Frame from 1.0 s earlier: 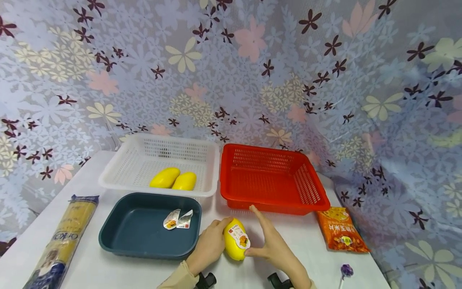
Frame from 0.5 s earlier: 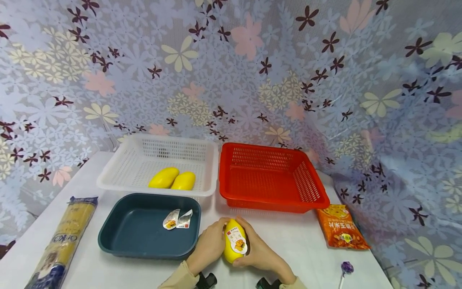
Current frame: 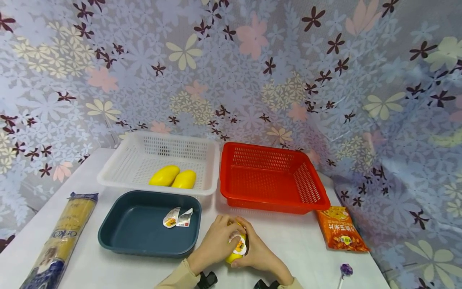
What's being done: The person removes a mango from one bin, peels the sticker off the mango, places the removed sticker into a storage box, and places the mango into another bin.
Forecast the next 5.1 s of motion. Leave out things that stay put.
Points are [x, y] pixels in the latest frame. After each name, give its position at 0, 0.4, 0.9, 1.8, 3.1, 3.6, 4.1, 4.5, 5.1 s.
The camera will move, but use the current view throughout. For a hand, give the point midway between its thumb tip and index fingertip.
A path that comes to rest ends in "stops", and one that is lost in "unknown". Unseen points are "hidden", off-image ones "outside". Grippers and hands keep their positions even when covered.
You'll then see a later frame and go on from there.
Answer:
white printed fruit sticker: [238, 243] [241, 247] [236, 247] [211, 202] [151, 214] stops
left hand: [246, 234] [250, 240] [247, 239] [215, 199] [158, 211] [158, 212] [164, 207] [132, 189] [122, 173]

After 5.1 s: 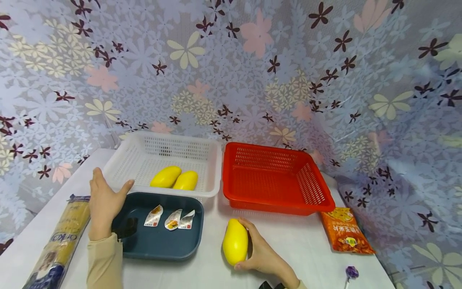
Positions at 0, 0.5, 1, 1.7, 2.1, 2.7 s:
yellow mango: [235, 242] [233, 242] [222, 207] [202, 171] [199, 175] [198, 177]
right hand: [242, 240] [239, 238] [227, 206] [205, 170] [200, 173] [198, 179]

